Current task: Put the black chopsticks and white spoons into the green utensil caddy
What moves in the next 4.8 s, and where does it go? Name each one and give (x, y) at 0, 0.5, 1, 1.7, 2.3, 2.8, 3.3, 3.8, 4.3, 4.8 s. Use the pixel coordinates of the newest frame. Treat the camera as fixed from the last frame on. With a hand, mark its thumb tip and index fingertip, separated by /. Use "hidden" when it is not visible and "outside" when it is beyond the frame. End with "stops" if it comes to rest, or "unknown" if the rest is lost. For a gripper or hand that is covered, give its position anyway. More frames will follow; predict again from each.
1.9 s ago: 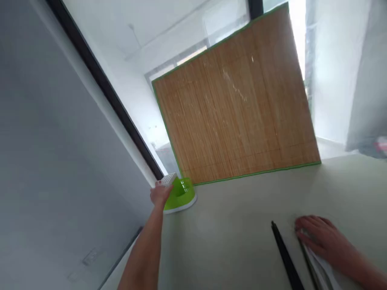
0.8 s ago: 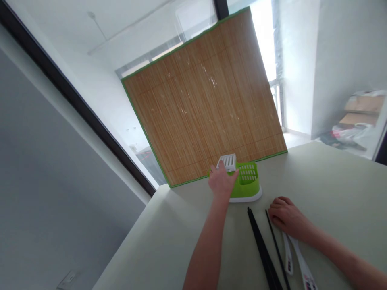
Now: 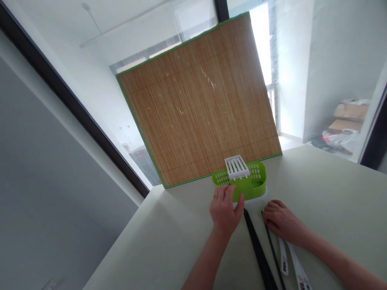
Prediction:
pair of black chopsticks: hidden hidden hidden hidden (264, 253) (266, 254) (262, 239) (258, 225) (228, 215) (230, 217)
left hand: (240, 195)/(236, 187) (268, 255)/(259, 253) (265, 252)/(259, 251) (247, 236)/(247, 241) (248, 238)/(248, 241) (249, 237)/(248, 241) (248, 237)/(248, 241) (243, 224)/(247, 230) (220, 214)/(222, 207) (228, 209)/(231, 206)
right hand: (267, 219)/(269, 225) (266, 229)/(264, 234) (266, 229)/(261, 231) (256, 231)/(262, 235) (260, 232)/(263, 232) (259, 230)/(262, 231) unknown

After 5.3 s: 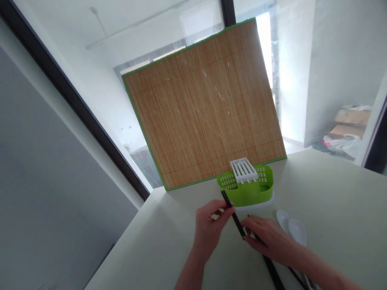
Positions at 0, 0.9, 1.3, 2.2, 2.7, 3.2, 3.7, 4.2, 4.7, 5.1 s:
pair of black chopsticks: (233, 214) (230, 171) stops
pair of black chopsticks: (270, 266) (270, 266) (270, 266) (263, 250) (262, 246) (264, 238) (255, 223) (266, 210) (246, 226) (244, 227)
pair of black chopsticks: hidden hidden hidden hidden hidden (266, 254) (245, 257) (257, 249) (260, 263) (260, 263)
left hand: (231, 208)/(231, 204) (229, 164)/(227, 164) (230, 169)/(229, 168) (227, 223)/(229, 214) (230, 226)/(234, 218) (234, 225)/(238, 221) (242, 228)/(247, 230) (261, 260)/(261, 266) (251, 242)/(252, 243) (251, 243)/(253, 247)
right hand: (247, 234)/(244, 232) (256, 217)/(255, 221) (258, 216)/(257, 219) (264, 244)/(265, 245) (262, 240)/(263, 246) (259, 227)/(262, 235) (256, 225)/(254, 227) (265, 214)/(261, 212) (246, 229)/(245, 232) (244, 233)/(249, 239)

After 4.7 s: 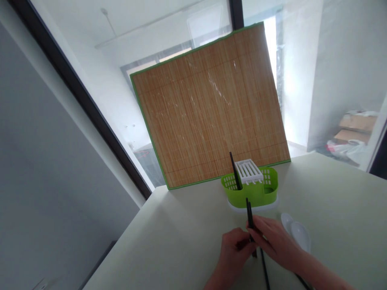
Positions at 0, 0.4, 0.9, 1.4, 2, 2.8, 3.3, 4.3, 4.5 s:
pair of black chopsticks: (252, 227) (250, 228) (250, 231) (225, 179) (230, 171) (235, 173) stops
pair of black chopsticks: (265, 269) (265, 269) (265, 269) (265, 269) (265, 269) (265, 269) (266, 253) (257, 255) (255, 251)
left hand: (256, 244)/(257, 245) (255, 245)/(257, 249) (248, 226)/(250, 217) (218, 173)/(217, 167) (228, 157)/(226, 158) (221, 187)/(222, 187) (260, 264)/(263, 269) (243, 237)/(249, 243) (237, 229)/(242, 233)
right hand: (251, 230)/(250, 233) (249, 234)/(253, 241) (250, 237)/(248, 240) (254, 228)/(251, 228) (254, 230)/(255, 235) (268, 227)/(267, 230) (273, 246)/(266, 244) (265, 261)/(256, 256) (265, 257)/(255, 252)

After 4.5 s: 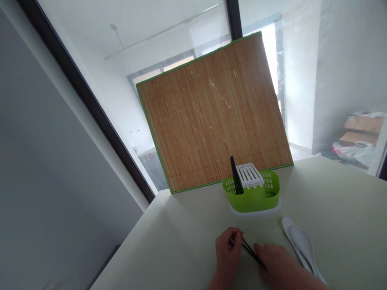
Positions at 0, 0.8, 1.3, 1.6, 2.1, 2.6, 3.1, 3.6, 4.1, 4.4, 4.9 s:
pair of black chopsticks: (255, 255) (256, 233) (255, 236) (255, 239) (255, 242) (253, 246) (225, 193) (226, 173) (230, 176) stops
left hand: (238, 234)/(243, 237) (258, 250)/(263, 251) (262, 255)/(264, 260) (259, 254)/(261, 254) (248, 247)/(249, 238) (253, 240)/(254, 238) (217, 192)/(217, 188) (221, 163)/(220, 163) (229, 171)/(228, 171) (229, 170)/(229, 171) (233, 170)/(231, 172)
right hand: (267, 263)/(258, 257) (255, 234)/(250, 227) (254, 236)/(255, 240) (254, 240)/(258, 246) (254, 243)/(259, 250) (253, 250)/(256, 256) (257, 236)/(255, 240) (255, 237)/(253, 241) (254, 243)/(253, 248) stops

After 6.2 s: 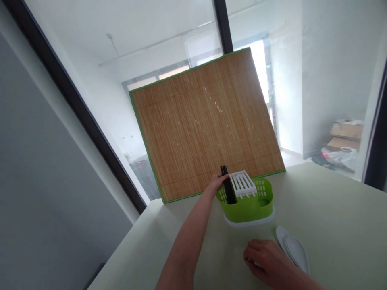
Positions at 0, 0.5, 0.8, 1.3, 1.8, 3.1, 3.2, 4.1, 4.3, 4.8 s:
small white spoon: hidden hidden hidden hidden hidden hidden hidden (302, 259) (301, 257) (279, 179)
left hand: (230, 174)/(229, 176) (226, 174)/(226, 177) (226, 175)/(226, 177) (229, 176)/(228, 179) (229, 178)/(228, 180) (209, 185)/(207, 181) (208, 200)/(207, 196) (257, 255)/(260, 250) stops
right hand: (249, 259)/(252, 266) (250, 260)/(252, 266) (250, 260)/(252, 266) (250, 259)/(252, 266) (250, 259)/(252, 266) (274, 219)/(271, 221) (282, 216)/(281, 218) (288, 237)/(299, 240) (289, 231)/(302, 237) (288, 161)/(293, 166)

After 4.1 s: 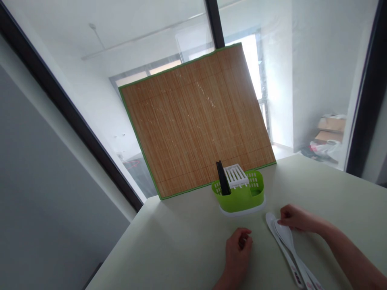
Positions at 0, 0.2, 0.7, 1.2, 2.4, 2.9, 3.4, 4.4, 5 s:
small white spoon: (288, 240) (288, 238) (268, 170) (256, 165) (225, 186) stops
long white spoon: (282, 248) (282, 248) (282, 248) (282, 248) (282, 248) (282, 248) (268, 248) (229, 216) (215, 183)
long white spoon: (296, 259) (296, 259) (296, 259) (296, 259) (296, 259) (296, 259) (286, 255) (281, 254) (280, 254)
left hand: (249, 239)/(252, 234) (249, 240)/(252, 234) (249, 240)/(252, 235) (250, 241)/(253, 236) (251, 243)/(255, 238) (251, 243)/(255, 238) (250, 240)/(252, 235) (213, 208)/(213, 208) (210, 171)/(209, 173)
right hand: (276, 222)/(286, 224) (277, 216)/(288, 221) (276, 153)/(281, 158) (255, 148)/(262, 151) (217, 174)/(218, 172) (270, 201)/(272, 200) (265, 233)/(265, 231) (257, 231)/(258, 236) (258, 231)/(259, 236)

